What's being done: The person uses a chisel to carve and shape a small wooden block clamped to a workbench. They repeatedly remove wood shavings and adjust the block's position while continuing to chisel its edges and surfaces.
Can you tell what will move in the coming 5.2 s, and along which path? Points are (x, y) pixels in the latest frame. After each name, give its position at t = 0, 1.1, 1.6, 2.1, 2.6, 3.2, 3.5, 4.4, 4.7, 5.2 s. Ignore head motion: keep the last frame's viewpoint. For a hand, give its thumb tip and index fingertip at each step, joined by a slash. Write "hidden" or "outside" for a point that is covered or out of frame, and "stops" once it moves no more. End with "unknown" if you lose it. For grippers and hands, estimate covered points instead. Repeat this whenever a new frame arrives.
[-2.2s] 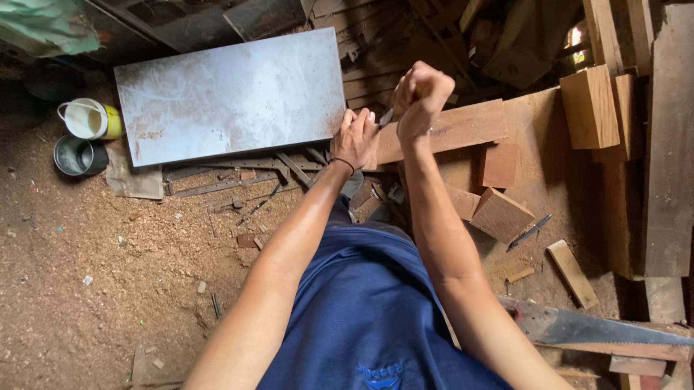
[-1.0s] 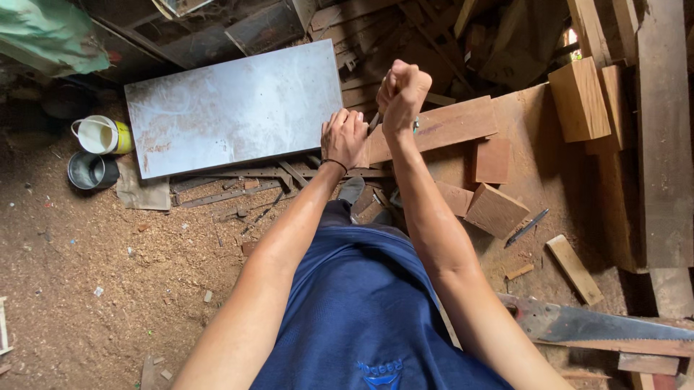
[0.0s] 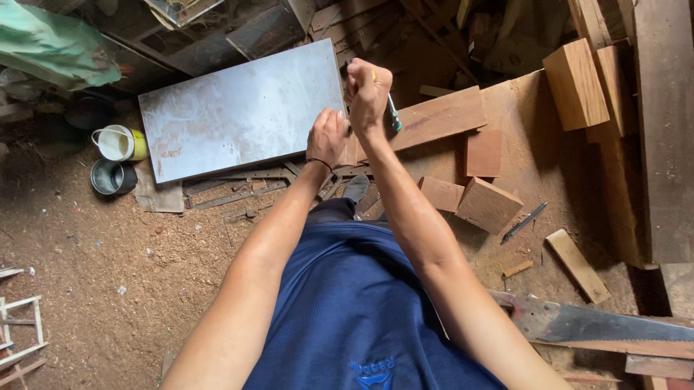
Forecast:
yellow-handled chisel: (365, 89) (362, 108) (359, 107) (357, 102) (359, 117) (361, 128) (359, 117) (446, 151) (459, 142) (461, 146)
small wooden block: (346, 146) (349, 158) (349, 149) (350, 149) (350, 151) (349, 150) (348, 149) (353, 145) (366, 101) (417, 100)
left hand: (344, 123)/(340, 122) (343, 128)/(344, 130) (349, 128)/(347, 132) (346, 124)/(344, 128) (346, 121)/(345, 126) (344, 118)/(344, 126) (342, 114)/(343, 120) (356, 139)/(339, 118) (342, 113)/(350, 94) (400, 122)/(412, 102)
right hand: (355, 62)/(361, 91) (354, 89)/(346, 108) (352, 86)/(352, 110) (345, 79)/(354, 103) (357, 97)/(367, 118) (369, 108)/(373, 132) (350, 96)/(357, 119) (438, 136)/(432, 159) (435, 128)/(441, 137) (421, 138)/(448, 98)

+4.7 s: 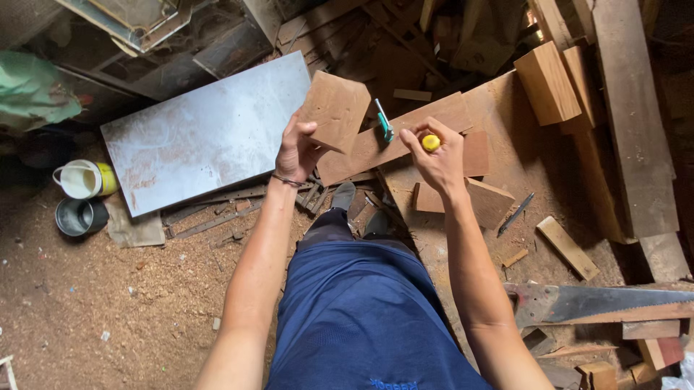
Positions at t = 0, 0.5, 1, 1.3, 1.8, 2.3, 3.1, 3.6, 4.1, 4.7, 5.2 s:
yellow-handled chisel: (429, 143) (432, 147) (465, 154) (479, 175) (532, 233) (511, 273) (483, 217) (473, 231) (452, 255) (554, 248) (524, 206)
small wooden block: (334, 112) (403, 108) (411, 108) (489, 138) (583, 205) (553, 250) (541, 193) (524, 198) stops
small wooden block: (490, 204) (490, 204) (490, 204) (490, 204) (490, 204) (490, 204) (490, 204) (490, 204) (473, 232) (506, 200) (408, 173)
left hand: (312, 127)/(316, 106) (370, 130)/(380, 108) (406, 145)/(385, 81) (436, 146)/(422, 87) (505, 169)/(510, 178) (494, 216)/(490, 221) (478, 180)/(468, 165) (453, 191)/(454, 172) (444, 228)/(430, 213) (449, 199)/(445, 170) (375, 193)/(366, 160)
right hand: (405, 132)/(411, 140) (393, 144)/(414, 103) (427, 139)/(433, 118) (447, 160)/(455, 148) (500, 215)/(519, 205) (510, 256)/(516, 267) (475, 219)/(483, 206) (469, 228)/(484, 216) (441, 235)/(438, 246) (564, 209)/(549, 221) (608, 183)/(555, 209)

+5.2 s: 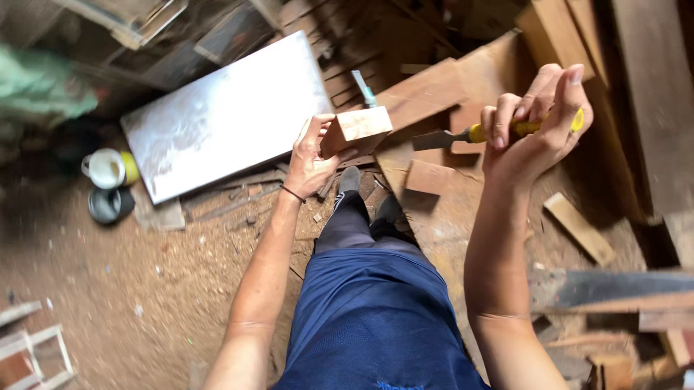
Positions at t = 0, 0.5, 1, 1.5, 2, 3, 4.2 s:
yellow-handled chisel: (499, 131) (358, 110) (327, 111) (333, 107) (326, 98) (327, 101) (310, 50)
small wooden block: (357, 132) (302, 146) (290, 148) (297, 146) (298, 147) (294, 149) (308, 154)
left hand: (355, 152)/(337, 120) (321, 162)/(318, 136) (332, 164)/(311, 136) (331, 167)/(312, 137) (329, 164)/(310, 138) (312, 139)/(306, 135) (312, 137)/(304, 135)
right hand: (590, 78)/(536, 125) (351, 77)/(358, 112) (312, 83)/(321, 114) (318, 83)/(333, 110) (308, 76)/(318, 99) (311, 79)/(320, 103) (294, 7)/(288, 37)

